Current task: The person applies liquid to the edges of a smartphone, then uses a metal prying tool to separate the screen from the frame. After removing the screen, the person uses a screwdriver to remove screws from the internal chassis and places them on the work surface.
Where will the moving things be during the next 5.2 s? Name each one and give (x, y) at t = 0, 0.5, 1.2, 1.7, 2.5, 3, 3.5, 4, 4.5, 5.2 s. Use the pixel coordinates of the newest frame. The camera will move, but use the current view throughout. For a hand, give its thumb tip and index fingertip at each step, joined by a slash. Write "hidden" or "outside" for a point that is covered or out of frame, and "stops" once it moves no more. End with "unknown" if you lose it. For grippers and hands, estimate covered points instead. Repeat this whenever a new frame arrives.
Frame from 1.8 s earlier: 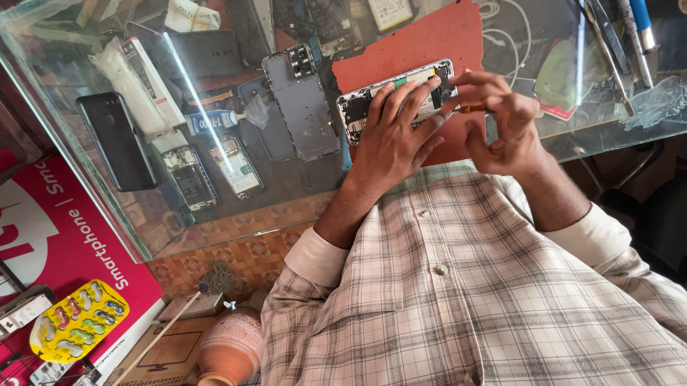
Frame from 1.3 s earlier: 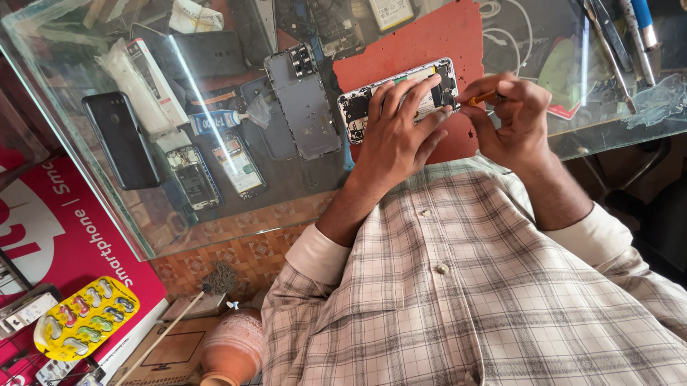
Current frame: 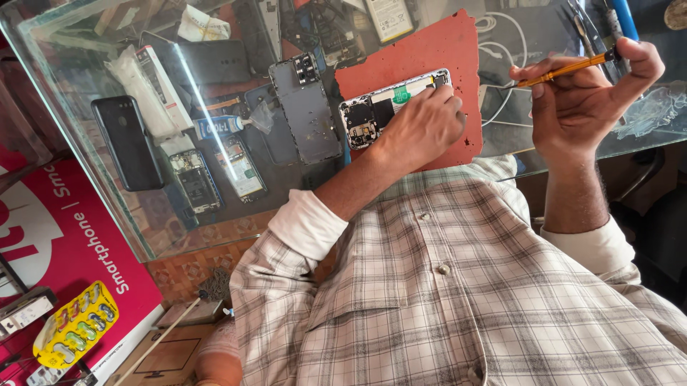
orange precision screwdriver: (560, 71) (492, 74) (471, 71) (461, 76) (465, 74) (457, 98) (491, 73) (478, 78) (474, 80) (443, 110)
left hand: (447, 119)/(438, 126) (444, 129)/(429, 96) (438, 130)/(427, 98) (438, 132)/(424, 100) (440, 131)/(423, 102) (431, 117)/(428, 105) (418, 121)/(409, 117) (404, 110)/(403, 105) (309, 123)/(304, 124) (310, 125)/(305, 124)
right hand: (538, 73)/(618, 49) (475, 87)/(525, 64) (446, 80)/(478, 61) (455, 93)/(475, 75) (460, 81)/(490, 59) (449, 107)/(462, 73) (479, 77)/(535, 42) (463, 84)/(504, 64) (460, 86)/(493, 71) (441, 107)/(432, 95)

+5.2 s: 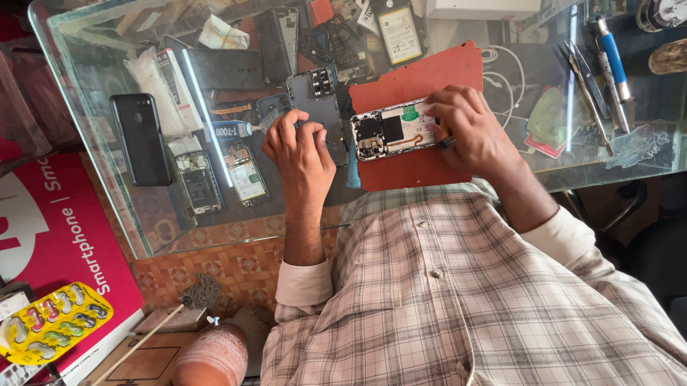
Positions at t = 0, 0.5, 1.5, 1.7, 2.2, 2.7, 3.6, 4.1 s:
orange precision screwdriver: (449, 128) (428, 144) (524, 106) (498, 90) (498, 89) (490, 85) (475, 86) (484, 111)
left hand: (322, 132)/(318, 131) (419, 173)/(400, 126) (434, 159)/(415, 119) (432, 154)/(418, 120) stops
right hand: (446, 126)/(440, 113) (458, 126)/(444, 110) (496, 94)/(500, 86) (474, 102)/(535, 71) (479, 98)/(528, 82) (475, 95)/(514, 80) (451, 101)/(483, 79) (467, 102)/(477, 86)

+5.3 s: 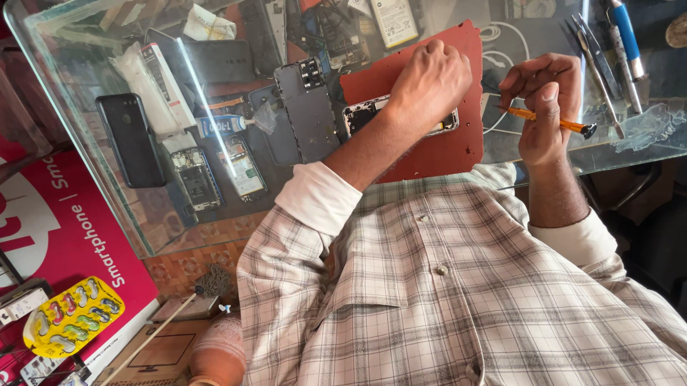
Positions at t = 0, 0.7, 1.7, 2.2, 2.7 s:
opened smartphone with white frame: (400, 119) (400, 119) (412, 135) (370, 95) (379, 100)
orange precision screwdriver: (545, 119) (554, 61) (546, 84) stops
left hand: (443, 73)/(442, 69) (356, 89)/(352, 87) (409, 137)/(408, 98) (358, 79)/(373, 93) (371, 88)/(390, 100)
right hand: (552, 85)/(532, 73) (562, 85)/(582, 74) (440, 117)/(432, 108) (424, 158)/(416, 137) (428, 143)/(422, 134)

